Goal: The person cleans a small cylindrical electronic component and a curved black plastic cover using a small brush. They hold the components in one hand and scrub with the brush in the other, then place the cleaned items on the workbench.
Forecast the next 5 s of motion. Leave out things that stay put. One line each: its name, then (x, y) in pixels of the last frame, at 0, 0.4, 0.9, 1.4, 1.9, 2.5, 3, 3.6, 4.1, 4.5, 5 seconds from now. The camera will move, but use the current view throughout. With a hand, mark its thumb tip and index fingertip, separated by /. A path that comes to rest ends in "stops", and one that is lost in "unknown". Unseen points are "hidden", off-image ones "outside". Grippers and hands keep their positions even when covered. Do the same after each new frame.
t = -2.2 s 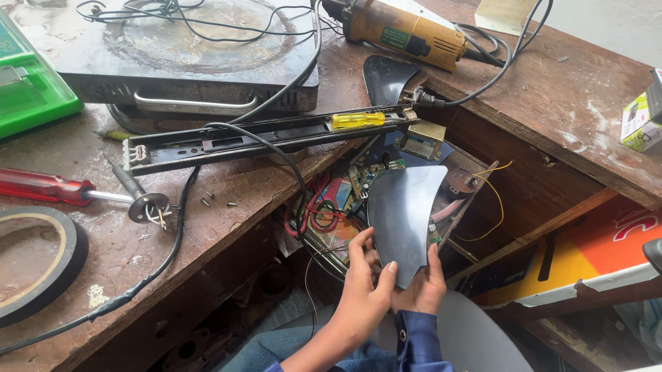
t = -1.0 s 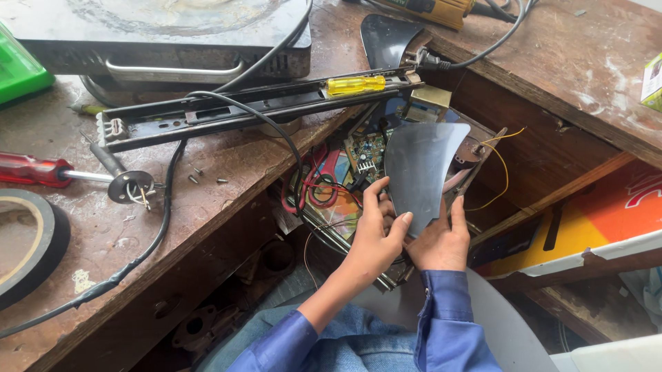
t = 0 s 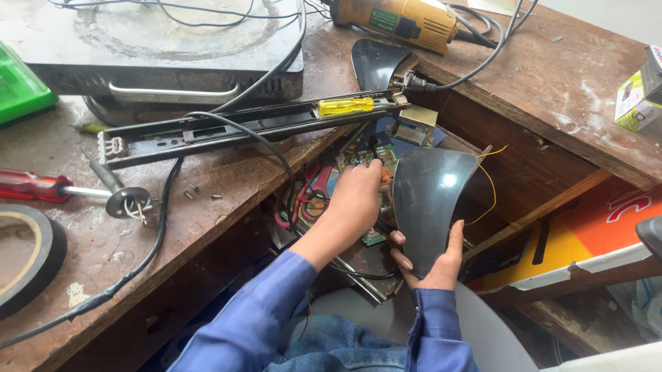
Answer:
curved black plastic cover: (428, 202) (430, 205) (407, 202) (388, 208) (386, 206) (390, 205) (390, 202) (378, 207) (377, 210) (383, 206) (372, 210)
orange and gray toothbrush: (386, 178) (374, 164) (356, 142) (353, 192) (340, 191) (344, 200) (357, 242) (351, 216) (323, 190) (333, 199) (340, 213)
left hand: (376, 188)/(373, 180) (392, 190)/(385, 187) (324, 181)/(329, 161) (303, 230)/(327, 187) (295, 228)/(325, 192) (298, 226)/(323, 197) (334, 250)/(335, 240) (333, 215)/(341, 213) (321, 200)/(308, 206) (330, 210)/(317, 213) (334, 219)/(321, 209)
right hand: (464, 218)/(419, 205) (462, 222)/(420, 210) (446, 217)/(400, 203) (430, 218)/(386, 207) (428, 214)/(384, 206) (430, 214)/(392, 206) (432, 211)/(391, 205) (422, 209)/(384, 206) (420, 210)/(377, 205) (425, 209)/(383, 205) (415, 213)/(378, 211)

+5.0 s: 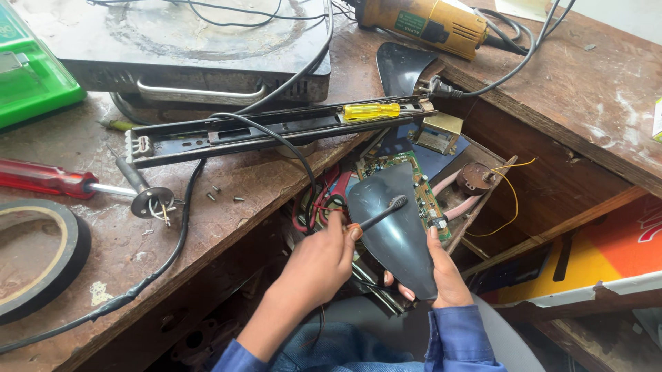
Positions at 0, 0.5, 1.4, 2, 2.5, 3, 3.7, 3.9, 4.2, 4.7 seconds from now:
curved black plastic cover: (392, 223) (405, 217) (403, 216) (401, 215) (402, 215) (404, 213) (404, 215) (403, 215) (402, 219) (404, 222)
orange and gray toothbrush: (360, 227) (342, 229) (344, 246) (345, 260) (344, 242) (349, 239) (351, 248) (349, 242) (360, 227) (379, 200)
left hand: (353, 232)/(339, 220) (321, 232)/(324, 227) (319, 252)/(332, 237) (343, 255)/(332, 258) (340, 252)/(348, 234) (330, 261)/(355, 239) (330, 264)/(351, 243) (338, 259)/(354, 237) (353, 244)/(367, 224) (367, 227)/(385, 204)
right hand: (437, 229)/(398, 224) (418, 239)/(414, 223) (419, 237)/(413, 223) (416, 236)/(410, 221) (412, 236)/(416, 223) (415, 235)/(432, 217) (416, 237)/(431, 218) (418, 237)/(432, 220) (424, 239)/(429, 222) (425, 239)/(431, 223)

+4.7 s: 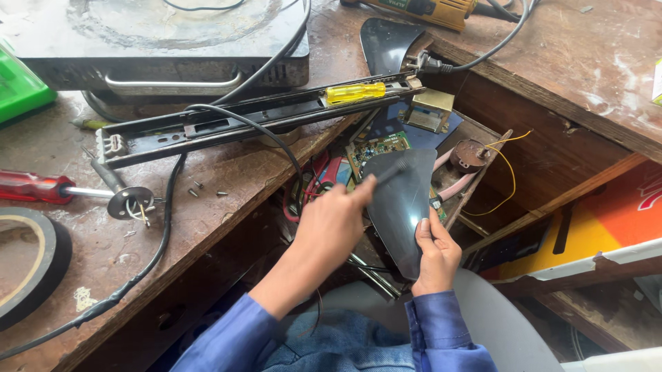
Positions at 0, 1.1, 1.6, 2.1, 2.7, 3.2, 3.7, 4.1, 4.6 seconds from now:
curved black plastic cover: (399, 205) (404, 205) (396, 205) (394, 204) (394, 200) (392, 199) (396, 192) stops
orange and gray toothbrush: (370, 184) (391, 192) (374, 212) (356, 230) (335, 229) (330, 236) (347, 222) (359, 231) (348, 221)
left hand: (360, 212)/(377, 187) (383, 207)/(394, 182) (360, 236)/(378, 211) (348, 246)/(355, 227) (333, 243)/(337, 228) (330, 242)/(319, 212) (328, 244)/(327, 226) (324, 242)/(335, 226) (310, 251)/(338, 216)
right hand: (421, 221)/(427, 203) (424, 221)/(428, 204) (420, 222)/(425, 206) (418, 223)/(423, 206) (414, 220)/(426, 202) (413, 218)/(423, 200) (402, 228)/(423, 196) (407, 220)/(424, 193) (407, 222)/(423, 194)

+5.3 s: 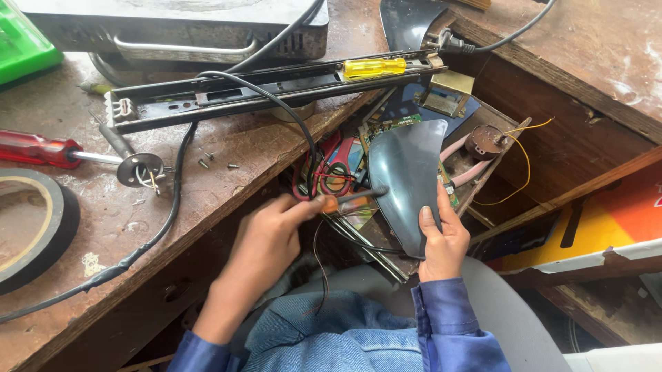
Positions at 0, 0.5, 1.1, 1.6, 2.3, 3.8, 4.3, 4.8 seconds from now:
curved black plastic cover: (407, 179) (406, 178) (405, 177) (396, 185) stops
orange and gray toothbrush: (336, 202) (357, 239) (361, 227) (364, 188) (364, 164) (393, 182) (386, 183) (385, 184)
left hand: (300, 226)/(331, 206) (310, 241)/(342, 228) (314, 233)/(349, 214) (319, 210)/(352, 181) (351, 207)/(374, 168) (362, 228)/(391, 186) (358, 224)/(382, 181) (360, 228)/(380, 182)
right hand: (421, 210)/(439, 182) (418, 210)/(436, 182) (419, 211)/(436, 181) (417, 213)/(431, 185) (421, 214)/(431, 187) (417, 213)/(428, 185) stops

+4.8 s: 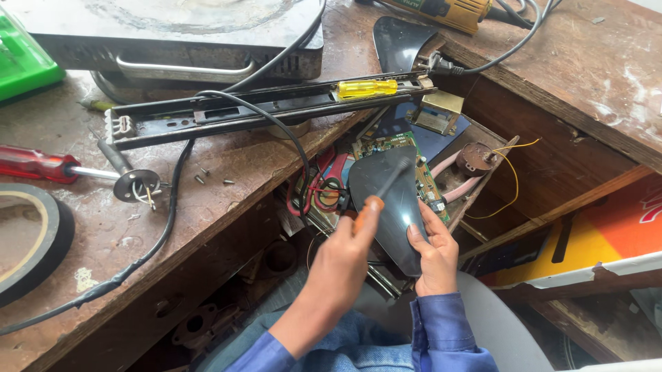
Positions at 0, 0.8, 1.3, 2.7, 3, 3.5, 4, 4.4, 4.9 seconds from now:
orange and gray toothbrush: (376, 198) (375, 218) (370, 203) (382, 191) (393, 207) (384, 202) (385, 186) stops
left hand: (352, 242)/(372, 197) (352, 262)/(368, 214) (348, 248)/(366, 202) (371, 244)/(378, 191) (379, 259)/(387, 205) (370, 255)/(380, 202) (373, 244)/(381, 188) (378, 241)/(379, 189) (386, 244)/(382, 191)

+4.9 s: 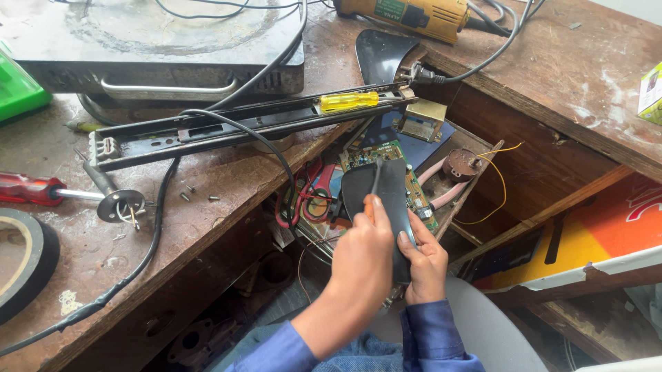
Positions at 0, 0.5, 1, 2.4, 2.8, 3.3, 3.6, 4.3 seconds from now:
orange and gray toothbrush: (371, 196) (386, 210) (387, 208) (363, 188) (378, 200) (368, 194) (376, 205) (372, 206)
left hand: (374, 252)/(367, 198) (387, 248)/(381, 209) (385, 264)/(382, 210) (364, 239)/(361, 190) (373, 248)/(371, 200) (361, 238)/(366, 196) (367, 253)/(371, 207) (365, 261)/(364, 207)

